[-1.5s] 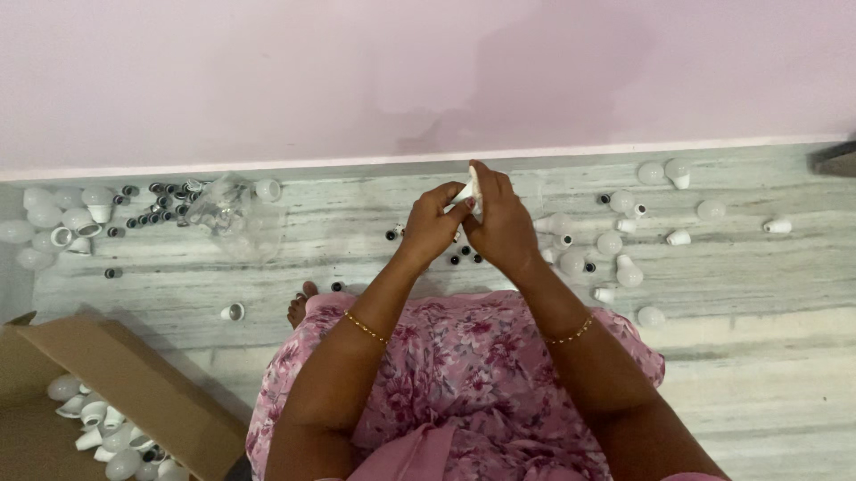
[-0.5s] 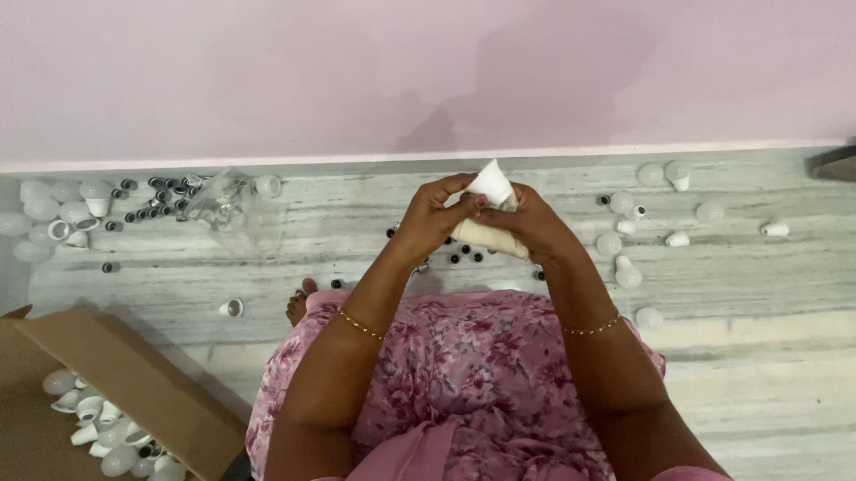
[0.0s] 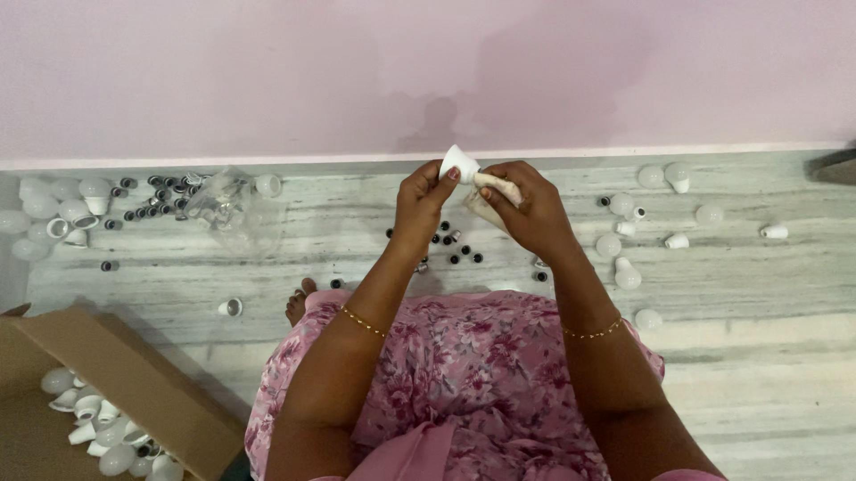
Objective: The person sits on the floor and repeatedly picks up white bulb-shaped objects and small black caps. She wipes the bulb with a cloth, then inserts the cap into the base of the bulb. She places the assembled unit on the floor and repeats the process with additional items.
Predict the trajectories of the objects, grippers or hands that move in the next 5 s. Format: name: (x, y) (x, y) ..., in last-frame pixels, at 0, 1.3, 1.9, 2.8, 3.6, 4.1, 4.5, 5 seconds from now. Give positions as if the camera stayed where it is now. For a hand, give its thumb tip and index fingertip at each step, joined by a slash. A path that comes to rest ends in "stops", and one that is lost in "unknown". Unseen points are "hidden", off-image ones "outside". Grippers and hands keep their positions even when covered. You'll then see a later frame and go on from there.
cream wiping cloth: (492, 198) (501, 221) (492, 204) (494, 191) (508, 164) (525, 167) (467, 172) (464, 171)
white plastic bulb housing: (459, 166) (479, 178) (140, 340) hidden hidden hidden hidden hidden
silver and black bulb cap: hidden hidden (420, 233) (420, 233) (435, 214) (522, 183) (462, 161) (451, 164)
left hand: (456, 171)/(464, 166) (473, 189)/(481, 172) (155, 320)/(175, 313) (385, 193)/(387, 192) (433, 231)/(430, 219) (475, 198)/(475, 174) (454, 175)/(459, 171) (444, 173)/(452, 171)
right hand: (482, 192)/(484, 177) (493, 193)/(480, 192) (485, 177)/(475, 180) (491, 163)/(485, 164) (511, 151)/(511, 139) (532, 161)/(535, 138) (473, 186)/(465, 152) (475, 195)/(457, 157)

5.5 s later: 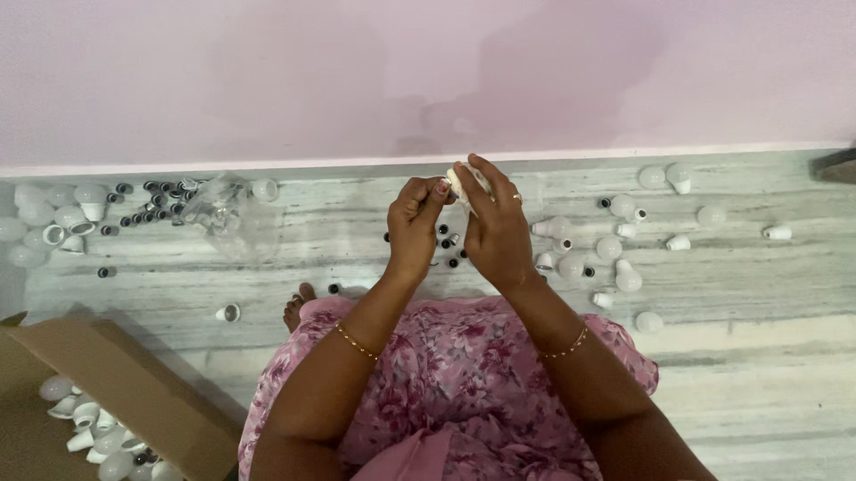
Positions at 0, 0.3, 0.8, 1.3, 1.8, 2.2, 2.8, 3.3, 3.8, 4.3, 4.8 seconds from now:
cream wiping cloth: (461, 184) (458, 189) (461, 187) (471, 212) (468, 199) (481, 195) (481, 188) (476, 227) (477, 215) stops
silver and black bulb cap: (448, 188) (447, 188) (448, 186) (458, 184) (448, 189) (467, 190) (454, 181) (475, 193) (460, 186) (463, 186) (454, 180)
left hand: (444, 184)/(452, 188) (442, 183)/(451, 188) (437, 180)/(445, 186) (446, 182)/(458, 176) (455, 189)/(460, 183) (459, 194)/(464, 189) (456, 193)/(463, 187) (463, 198)/(466, 185) (462, 194)/(456, 163) (463, 194)/(459, 165) (458, 188)/(451, 160)
right hand: (479, 209)/(457, 168) (480, 211)/(456, 167) (476, 212)/(459, 168) (472, 202)/(466, 171) (457, 201)/(459, 168) (461, 203)/(467, 169) (457, 201)/(457, 176) (461, 204)/(467, 167) (478, 188)/(472, 175) stops

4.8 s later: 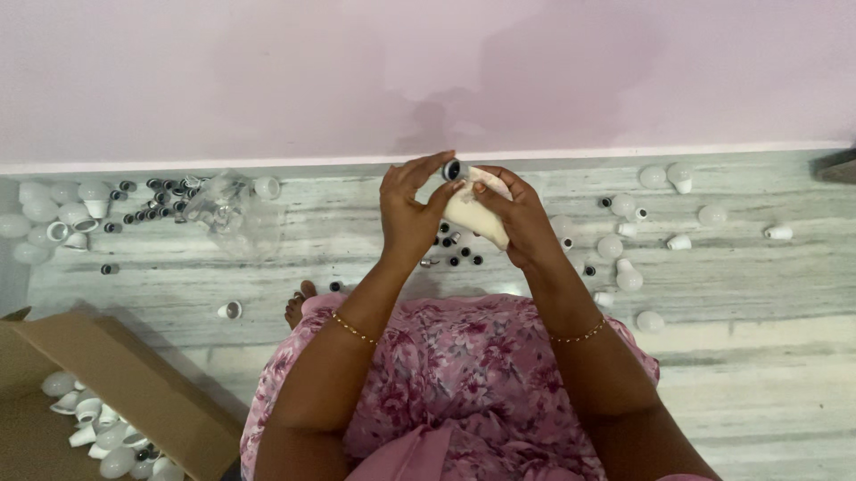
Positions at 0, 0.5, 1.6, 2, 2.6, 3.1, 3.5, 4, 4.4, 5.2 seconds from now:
cream wiping cloth: (476, 208) (473, 207) (487, 196) (488, 196) (483, 215) (488, 194) (485, 197) (488, 204) stops
silver and black bulb cap: (453, 170) (438, 166) (463, 190) (463, 188) (471, 184) (464, 182) (464, 184) (470, 182) (471, 188) (70, 382)
left hand: (458, 184)/(451, 156) (450, 179)/(442, 150) (465, 200)/(465, 179) (462, 196)/(466, 168) (467, 194)/(474, 166) (460, 190)/(463, 170) (459, 184)/(458, 168) (460, 188)/(467, 169) (462, 193)/(464, 179) (113, 309)/(114, 304)

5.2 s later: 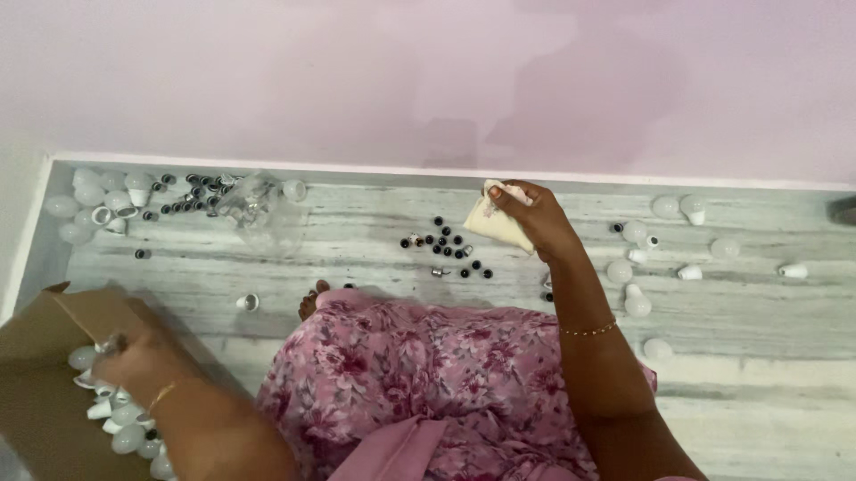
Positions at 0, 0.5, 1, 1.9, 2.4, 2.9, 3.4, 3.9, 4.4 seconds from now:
cream wiping cloth: (500, 218) (509, 211) (643, 329) (591, 297) (612, 295) (594, 324) (565, 357) (569, 267) (581, 269)
white light bulb: (637, 301) (637, 301) (637, 301) (596, 269) (523, 224) (503, 238) stops
frosted bulb dome: (657, 349) (657, 349) (657, 349) (657, 349) (657, 349) (601, 322) (517, 276) stops
frosted bulb dome: (619, 271) (619, 271) (619, 271) (619, 271) (619, 271) (619, 271) (619, 271) (619, 271) (579, 245)
frosted bulb dome: hidden hidden (580, 278) (580, 278) (514, 255) (498, 267) stops
small white bulb housing: (611, 319) (611, 319) (611, 319) (520, 257) (485, 233) (499, 215) stops
white plastic bulb housing: hidden (554, 278) (554, 278) (554, 278) (542, 322) (531, 312) (521, 303) (513, 295) (507, 300)
silver and black bulb cap: (599, 290) (599, 290) (599, 290) (549, 276) (527, 271) (518, 274) stops
silver and black bulb cap: (547, 297) (547, 297) (547, 297) (547, 297) (547, 297) (547, 297) (531, 296) (535, 282) (533, 285)
small white bulb housing: (578, 265) (578, 265) (578, 265) (578, 265) (549, 257) (537, 262) stops
left hand: (150, 285)/(151, 281) (214, 312)/(213, 315) (402, 297)/(406, 280) (378, 292)/(373, 286) (371, 293)/(371, 283) stops
right hand: (494, 192)/(492, 192) (507, 187)/(508, 185) (626, 324)/(658, 300) (580, 285)/(613, 263) (598, 292)/(636, 270) (593, 310)/(623, 302) (550, 355)/(541, 342) (558, 269)/(555, 256) (578, 259)/(588, 226)

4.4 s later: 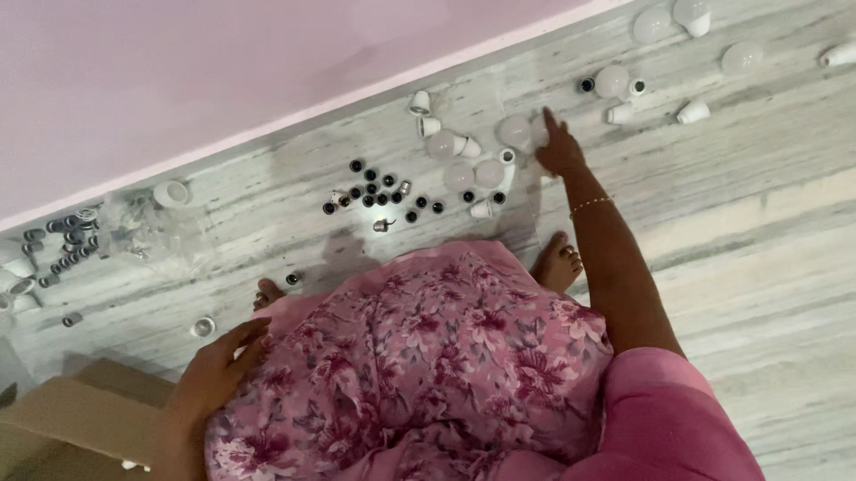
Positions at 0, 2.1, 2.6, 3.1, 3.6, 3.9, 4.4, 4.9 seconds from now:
cream wiping cloth: (546, 166) (531, 379) (389, 353) (373, 344) (323, 312) (324, 315) (297, 317) (320, 279)
white plastic bulb housing: (619, 115) (587, 158) (375, 221) (354, 223) (362, 221) (380, 233) (378, 227) (391, 223)
frosted bulb dome: (540, 130) (435, 385) hidden hidden hidden hidden hidden hidden
right hand: (540, 154)/(544, 104) (530, 359)/(542, 328) (366, 335)/(343, 314) (352, 328)/(330, 287) (314, 323)/(306, 287) (306, 325)/(303, 274) (280, 348)/(297, 269) (307, 308)/(326, 236)

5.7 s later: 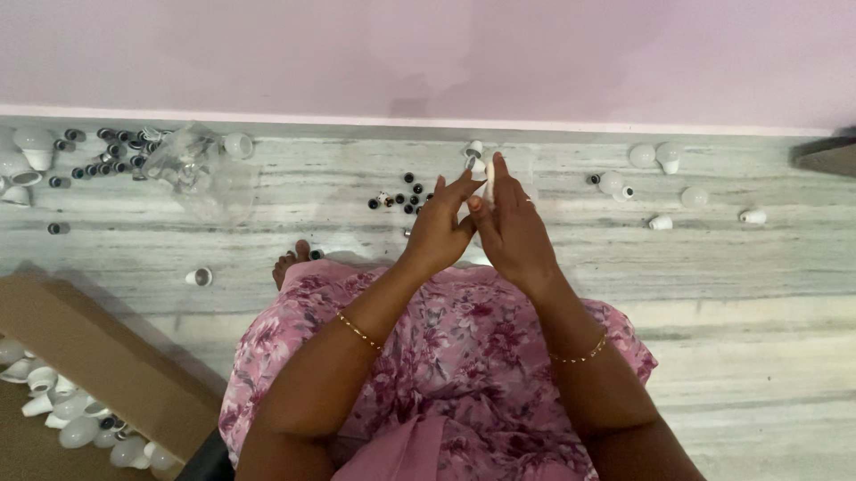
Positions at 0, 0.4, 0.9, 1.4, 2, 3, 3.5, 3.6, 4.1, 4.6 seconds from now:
cream wiping cloth: (491, 179) (511, 187) (509, 191) (492, 221) (498, 206) (516, 202) stops
white plastic bulb housing: (481, 195) (492, 192) (492, 196) (475, 149) (468, 181) (489, 190) (492, 188) (495, 189) (493, 182) (497, 189)
left hand: (481, 214)/(483, 184) (484, 216)/(497, 184) (480, 199)/(485, 185) (457, 163)/(462, 148) (475, 182)/(473, 157) (484, 190)/(483, 168) (492, 200)/(498, 159) (491, 206)/(497, 157) (488, 196)/(480, 164) (491, 202)/(497, 162)
right hand: (474, 198)/(499, 157) (475, 201)/(496, 155) (474, 209)/(491, 160) (489, 204)/(479, 184) (485, 205)/(491, 187) (496, 196)/(506, 177) (498, 194)/(511, 177) (496, 195)/(508, 177) stops

